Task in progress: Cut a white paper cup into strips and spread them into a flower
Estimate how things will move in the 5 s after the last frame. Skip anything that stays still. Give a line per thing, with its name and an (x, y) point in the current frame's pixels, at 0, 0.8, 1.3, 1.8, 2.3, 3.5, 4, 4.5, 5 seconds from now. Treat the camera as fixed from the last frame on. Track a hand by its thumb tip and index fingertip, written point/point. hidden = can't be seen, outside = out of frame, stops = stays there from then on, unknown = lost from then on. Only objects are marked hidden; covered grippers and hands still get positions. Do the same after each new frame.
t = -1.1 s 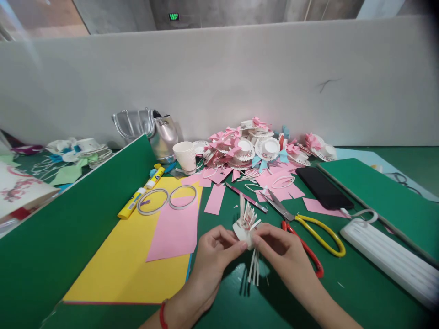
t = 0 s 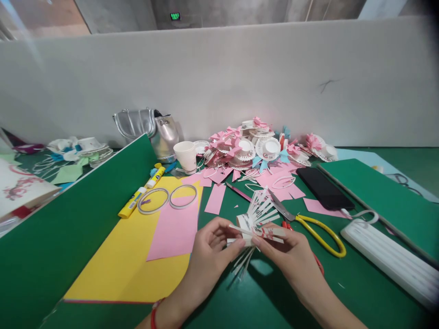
left hand: (247, 239)/(236, 234) (242, 239)/(230, 248) (245, 238)/(237, 244) (247, 243)/(235, 251) (248, 251)/(235, 254) (251, 246)/(241, 254) (252, 248)/(242, 259) (252, 249)/(238, 264) (246, 239)/(240, 247)

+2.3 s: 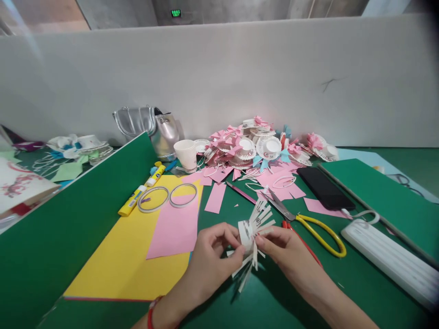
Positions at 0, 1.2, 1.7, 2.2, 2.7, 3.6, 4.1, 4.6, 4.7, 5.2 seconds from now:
left hand: (247, 251)/(235, 253) (251, 245)/(241, 254) (252, 247)/(242, 259) (252, 249)/(237, 263) (246, 239)/(240, 246) (250, 249)/(237, 258) (252, 248)/(245, 259) (250, 242)/(247, 255) (249, 244)/(247, 257) (246, 248)/(247, 263)
right hand: (250, 239)/(252, 249) (254, 238)/(258, 250) (253, 234)/(256, 250) (250, 246)/(251, 252) (252, 241)/(251, 251) (249, 238)/(247, 241) (252, 238)/(252, 245) (254, 241)/(255, 243) (258, 243)/(257, 240) (251, 250)/(256, 248)

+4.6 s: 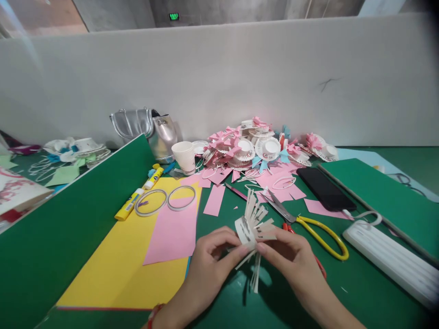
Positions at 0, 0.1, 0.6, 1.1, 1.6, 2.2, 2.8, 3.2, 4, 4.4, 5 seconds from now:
left hand: (250, 247)/(247, 261) (249, 249)/(247, 263) (246, 254)/(247, 269) (244, 253)/(249, 269) (249, 256)/(243, 259) (249, 249)/(245, 265) (246, 245)/(243, 260) (251, 250)/(243, 263) (253, 250)/(248, 265) (256, 259)/(250, 274) (253, 256)/(247, 271)
right hand: (254, 247)/(255, 248) (259, 248)/(257, 245) (252, 256)/(256, 254) (249, 250)/(251, 256) (252, 246)/(249, 254) (252, 244)/(252, 253) (253, 243)/(255, 255) (253, 244)/(254, 253) (251, 246)/(251, 255) (252, 246)/(252, 260) (252, 244)/(251, 255)

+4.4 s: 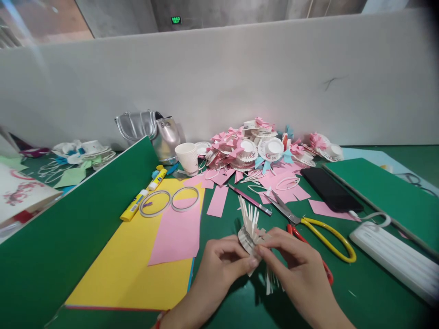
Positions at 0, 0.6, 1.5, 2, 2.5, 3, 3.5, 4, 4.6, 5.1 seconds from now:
left hand: (260, 260)/(255, 274) (258, 257)/(252, 272) (258, 262)/(258, 280) (257, 254)/(255, 273) (249, 242)/(249, 255) (254, 254)/(255, 265) (249, 245)/(248, 253) (253, 253)/(244, 267) (260, 257)/(249, 274) (259, 253)/(252, 271)
right hand: (256, 247)/(257, 261) (256, 245)/(255, 256) (258, 249)/(260, 260) (257, 249)/(253, 258) (258, 245)/(255, 253) (257, 242)/(251, 252) (257, 246)/(254, 255) (258, 244)/(252, 255) (259, 246)/(256, 259) (260, 244)/(258, 259)

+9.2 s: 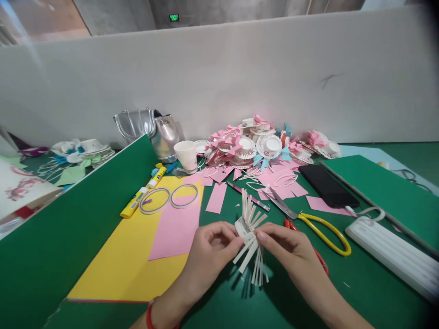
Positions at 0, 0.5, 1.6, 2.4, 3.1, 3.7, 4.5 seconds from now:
left hand: (249, 241)/(237, 252) (252, 240)/(241, 246) (249, 249)/(243, 258) (254, 247)/(249, 254) (247, 240)/(240, 251) (253, 245)/(242, 249) (254, 248)/(246, 256)
right hand: (254, 234)/(250, 244) (257, 237)/(258, 245) (255, 241)/(256, 249) (258, 237)/(259, 251) (256, 237)/(254, 249) (257, 242)/(253, 252) (254, 241)/(257, 248)

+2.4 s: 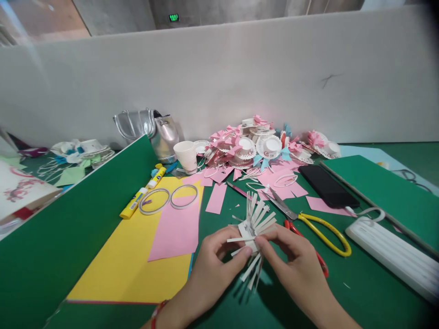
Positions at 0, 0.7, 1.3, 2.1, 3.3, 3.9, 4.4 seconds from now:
left hand: (254, 248)/(249, 256) (247, 241)/(240, 252) (253, 246)/(241, 251) (254, 249)/(246, 257) (250, 243)/(245, 260) (249, 243)/(248, 260) (252, 247)/(250, 261)

